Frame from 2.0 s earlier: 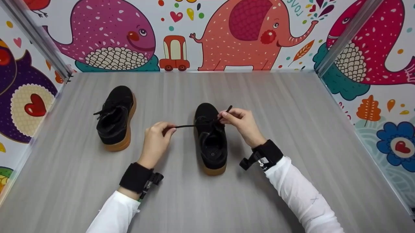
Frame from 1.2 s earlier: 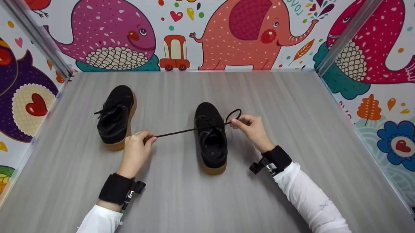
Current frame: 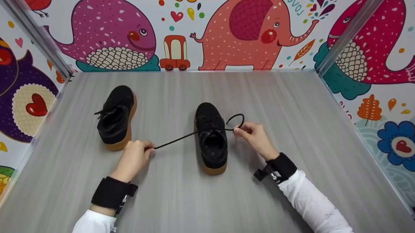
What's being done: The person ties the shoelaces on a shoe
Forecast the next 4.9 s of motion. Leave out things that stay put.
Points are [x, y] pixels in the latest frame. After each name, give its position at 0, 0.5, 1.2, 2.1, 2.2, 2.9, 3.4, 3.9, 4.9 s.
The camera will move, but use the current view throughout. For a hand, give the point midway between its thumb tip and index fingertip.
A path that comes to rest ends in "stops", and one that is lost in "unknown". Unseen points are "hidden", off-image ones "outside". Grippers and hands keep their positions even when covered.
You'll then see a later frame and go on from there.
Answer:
black shoelace: [203, 131] [205, 131] [209, 130] [211, 129] [211, 128] [215, 122] [216, 121] [214, 121] [212, 119]
left hand: [155, 152] [165, 159] [183, 142] [200, 131] [200, 130] [211, 124] [215, 123] [216, 121] [213, 117]
right hand: [233, 133] [228, 132] [229, 130] [223, 120] [223, 119] [217, 115] [212, 114] stops

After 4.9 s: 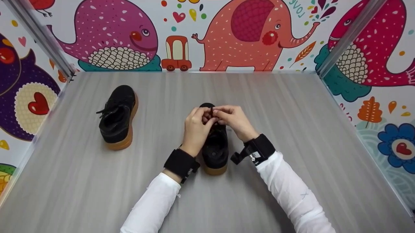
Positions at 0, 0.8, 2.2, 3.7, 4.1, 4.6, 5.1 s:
black shoelace: [213, 119] [214, 121] [210, 121] [204, 124] [207, 122] [210, 122] [212, 121]
left hand: [214, 117] [214, 120] [205, 118] [186, 131] [198, 123] [206, 123] [209, 120]
right hand: [213, 113] [214, 123] stops

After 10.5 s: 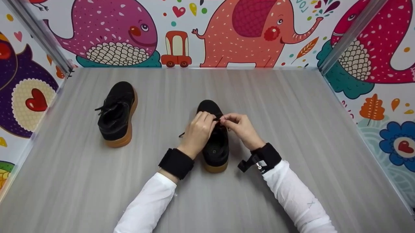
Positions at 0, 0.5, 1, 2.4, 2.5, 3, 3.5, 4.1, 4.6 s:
left hand: [215, 122] [215, 122] [216, 121] [210, 125] [209, 125] [204, 128] [210, 129] [210, 127] [201, 127]
right hand: [220, 124] [217, 124] [217, 125] [226, 124] [227, 124] [230, 124] [224, 126] [224, 124] [228, 124]

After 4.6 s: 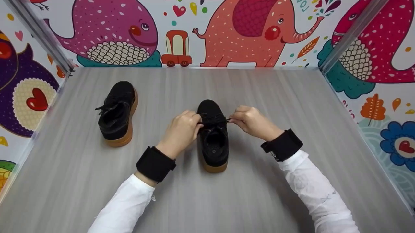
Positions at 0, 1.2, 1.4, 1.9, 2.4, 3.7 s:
left hand: [201, 127] [191, 133] [192, 131] [195, 132] [203, 144] unknown
right hand: [229, 124] [232, 131] [232, 130] [234, 127] [228, 139] unknown

